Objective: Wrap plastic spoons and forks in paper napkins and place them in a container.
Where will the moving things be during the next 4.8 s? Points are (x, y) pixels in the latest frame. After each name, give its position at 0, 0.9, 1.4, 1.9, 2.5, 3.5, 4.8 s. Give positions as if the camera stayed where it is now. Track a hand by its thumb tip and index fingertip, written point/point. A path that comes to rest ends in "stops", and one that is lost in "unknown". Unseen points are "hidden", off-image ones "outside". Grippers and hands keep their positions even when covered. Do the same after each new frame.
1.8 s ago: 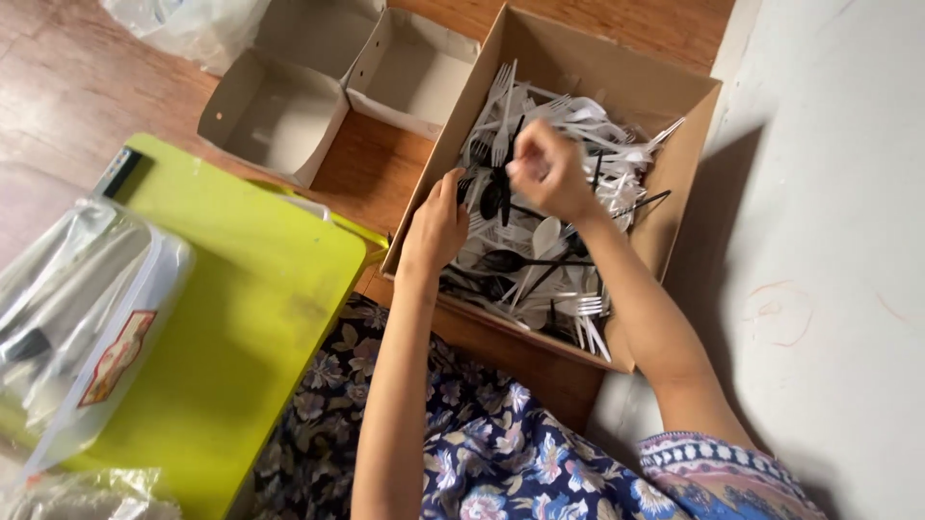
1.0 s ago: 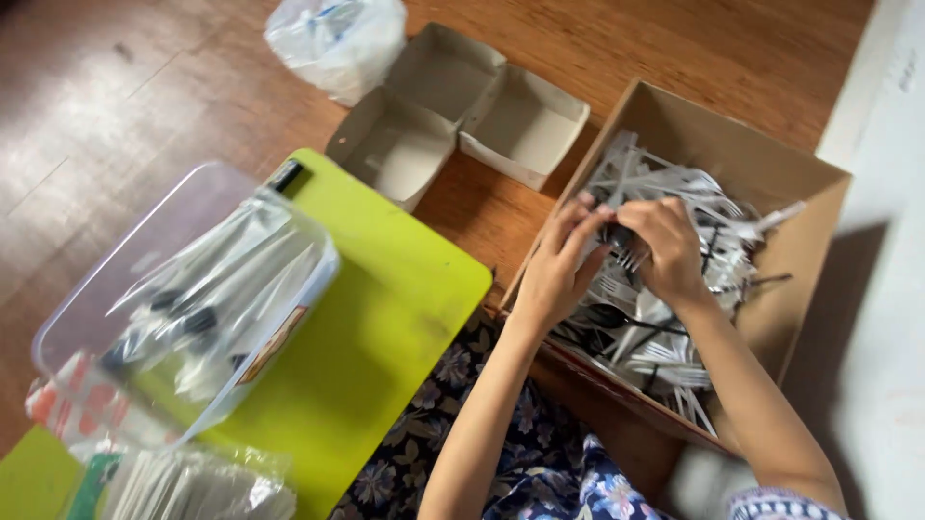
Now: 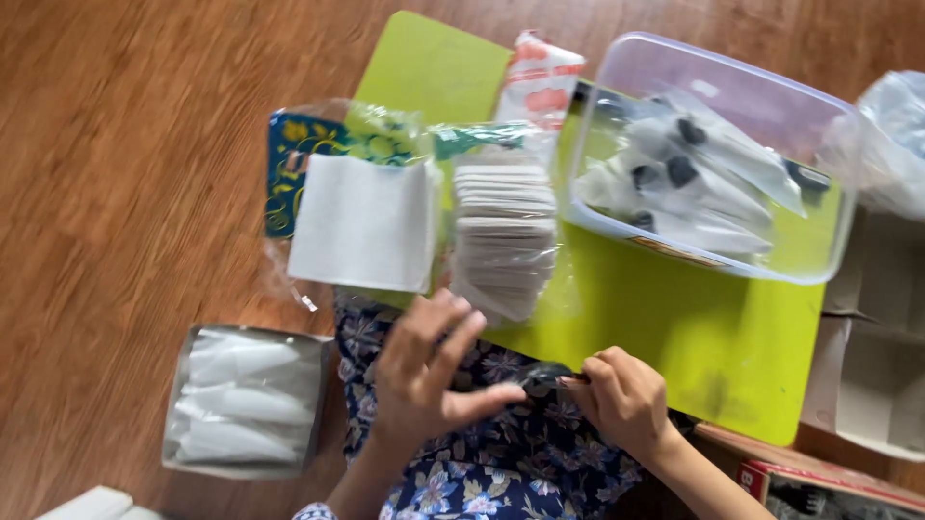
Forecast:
black plastic spoon and fork pair: (561, 377) (481, 393) hidden hidden outside (647, 301) (651, 302)
white paper napkin: (361, 224) (385, 220) (386, 210) (339, 202) (646, 307) (637, 322) (644, 318)
left hand: (526, 398)/(480, 323) (381, 289)/(378, 266) (372, 262)/(373, 260) (416, 305)/(414, 316) (663, 389)/(664, 370) (662, 382)/(665, 359) (667, 387)/(677, 359)
right hand: (571, 383)/(587, 375) (487, 398)/(508, 390) unknown

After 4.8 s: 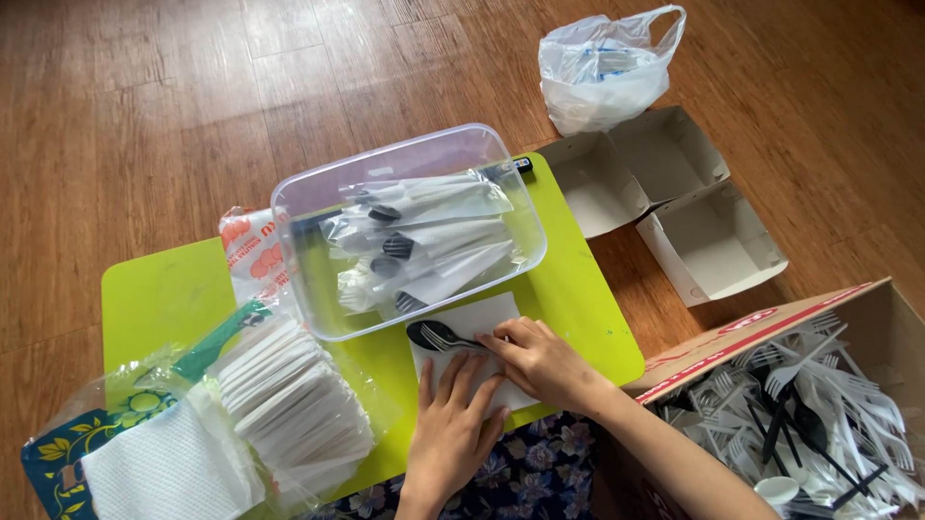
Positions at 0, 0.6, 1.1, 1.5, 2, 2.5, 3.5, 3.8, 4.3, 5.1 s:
black plastic spoon and fork pair: (460, 341) (455, 338) (451, 334) (457, 335) (460, 347) (466, 347) (464, 347) (465, 347) (467, 348) (469, 374)
left hand: (505, 407)/(499, 376) (504, 407)/(500, 374) (510, 406)/(494, 380) (489, 415)/(503, 375) (495, 403)/(498, 368) (505, 404)/(502, 376) (500, 400)/(495, 382) (500, 400)/(496, 383) (501, 401)/(495, 383) (498, 428)/(498, 404)
right hand: (498, 361)/(479, 333) (501, 354)/(478, 327) (489, 347)/(483, 336) (496, 350)/(483, 333) (494, 357)/(486, 340) (498, 356)/(495, 342) (499, 352)/(495, 341) (497, 353)/(493, 341) (496, 352)/(493, 339) (498, 371)/(489, 361)

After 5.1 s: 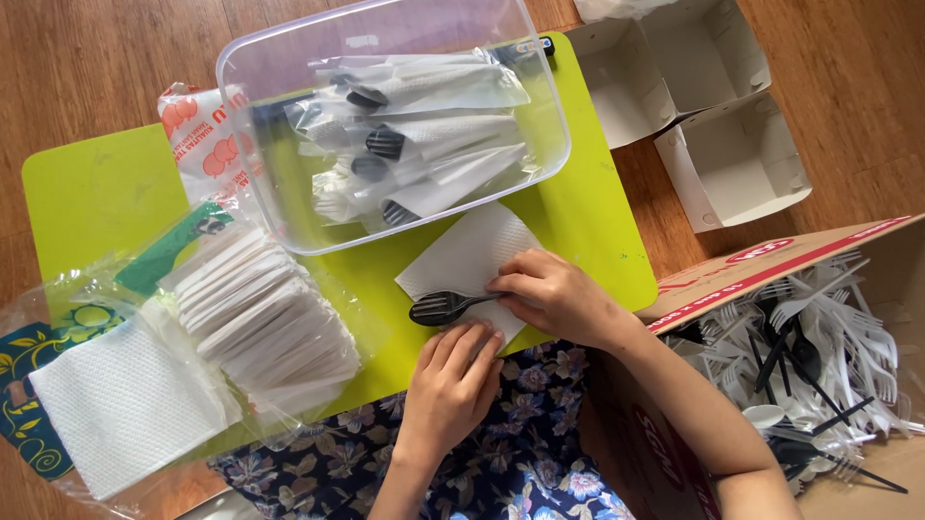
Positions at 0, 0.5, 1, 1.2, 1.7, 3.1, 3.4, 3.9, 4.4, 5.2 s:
white paper napkin: (473, 274) (473, 277) (474, 277) (475, 275) (486, 277) (491, 276) (489, 269) stops
left hand: (498, 359)/(500, 334) (497, 357)/(499, 335) (498, 357)/(499, 335) (497, 359)/(500, 334) (487, 374)/(498, 335) (436, 315)/(452, 308) (438, 315)/(453, 311) (444, 320)/(459, 305) (437, 318)/(470, 302) (494, 332)/(484, 291)
right hand: (500, 299)/(491, 287) (507, 298)/(493, 288) (505, 302)/(492, 282) (512, 306)/(495, 280) (509, 364)/(506, 340) (487, 347)/(482, 340) (482, 315)/(478, 310) (481, 283)/(476, 280) (472, 276)/(477, 271) (515, 310)/(512, 297)

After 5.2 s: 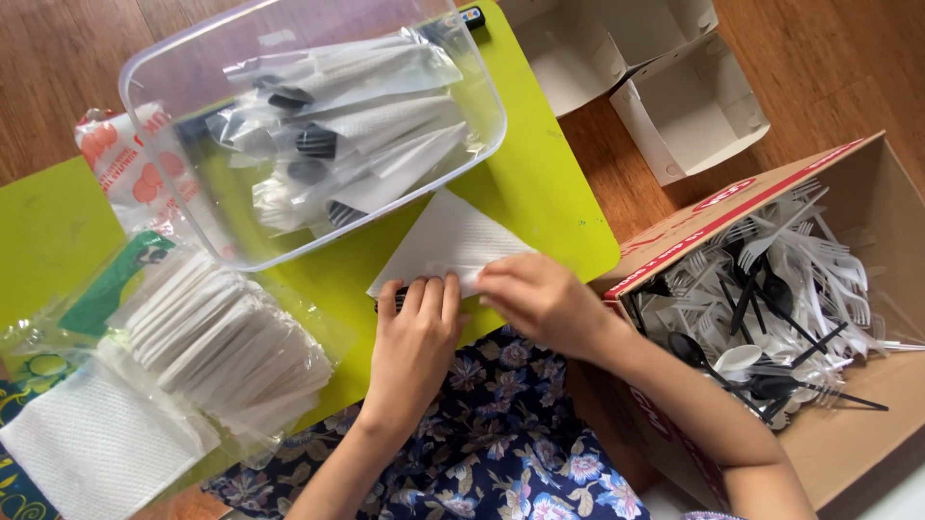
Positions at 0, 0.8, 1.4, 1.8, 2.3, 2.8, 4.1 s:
black plastic spoon and fork pair: (434, 293) (454, 329) (466, 346) (466, 338) (459, 321) (459, 322) (445, 299)
white paper napkin: (451, 253) (459, 293) (468, 301) (468, 302) (461, 291) (461, 292) (451, 288)
left hand: (466, 318)/(448, 280) (446, 349)/(461, 317) (457, 369)/(456, 338) (451, 354)/(450, 335) (428, 331)/(450, 325) (435, 350)/(439, 323) (405, 311)/(410, 280)
right hand: (480, 294)/(475, 281) (488, 331)/(470, 318) (505, 333)/(483, 320) (503, 326)/(500, 323) (495, 305)/(489, 301) (500, 316)/(484, 305) (492, 297)/(486, 285)

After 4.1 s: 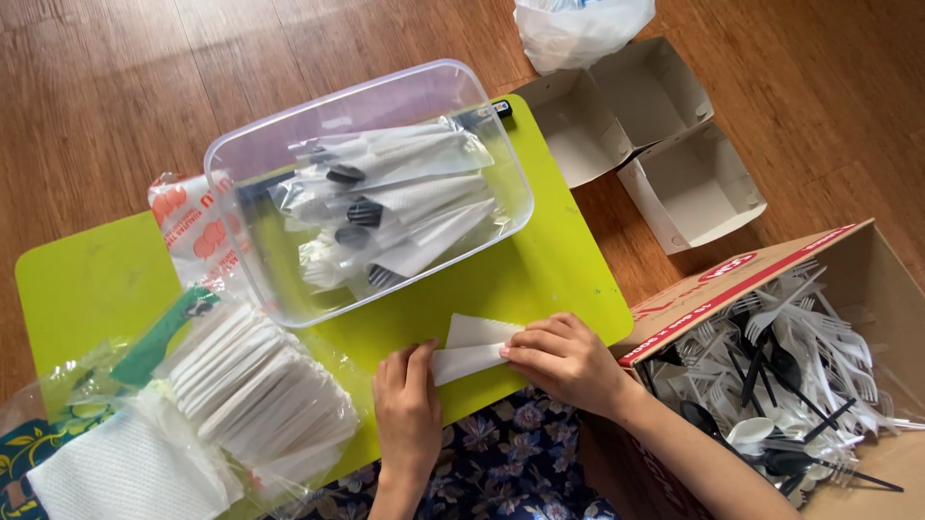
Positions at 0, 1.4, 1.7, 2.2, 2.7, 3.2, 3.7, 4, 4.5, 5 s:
black plastic spoon and fork pair: (465, 361) (480, 355) (477, 360) (481, 356) (480, 356) (468, 350) (476, 347) (489, 347) (460, 314) (465, 316)
white paper napkin: (471, 351) (482, 351) (480, 358) (484, 354) (483, 354) (471, 351) (482, 349) (496, 350) (467, 318) (470, 321)
left hand: (426, 371)/(433, 341) (463, 381)/(464, 370) (456, 377)/(456, 369) (452, 385)/(467, 365) (440, 386)/(458, 352) (512, 434)/(522, 416) (496, 363)/(486, 315) (504, 371)/(517, 337) (463, 332)/(461, 283) (462, 328)/(464, 295)
right hand: (511, 361)/(505, 350) (523, 346)/(506, 339) (528, 345)/(506, 337) (520, 346)/(514, 342) (512, 353)/(507, 340) (527, 350)/(515, 338) (532, 370)/(521, 363) (544, 377)/(528, 375) (537, 376)/(509, 358) (530, 387)/(516, 378)

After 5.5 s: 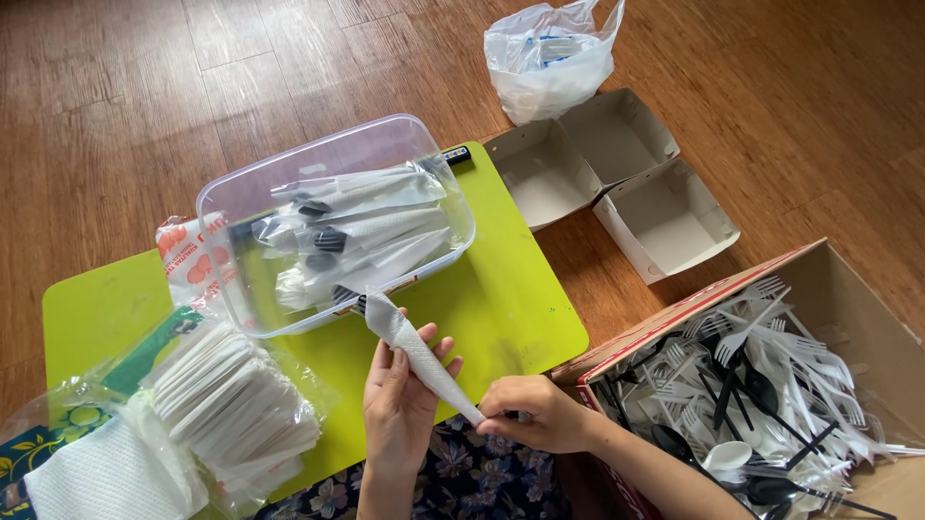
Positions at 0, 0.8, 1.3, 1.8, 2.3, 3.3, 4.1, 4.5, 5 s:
black plastic spoon and fork pair: (415, 354) (411, 355) (449, 379) (443, 379) (421, 392) (353, 437) outside outside outside
white paper napkin: (419, 358) (416, 359) (454, 380) (448, 383) (419, 402) (349, 446) outside outside outside
left hand: (401, 354)/(402, 315) (409, 366)/(417, 338) (452, 399)/(445, 355) (440, 399)/(456, 375) (420, 417)/(425, 368) (352, 454)/(366, 426) outside outside outside
right hand: (480, 431)/(481, 426) (483, 413)/(491, 403) (475, 419)/(471, 411) (475, 433)/(478, 429) (458, 435)/(438, 388) (339, 456)/(325, 436) (299, 503)/(298, 492) (305, 504)/(284, 481) (287, 500)/(276, 488)

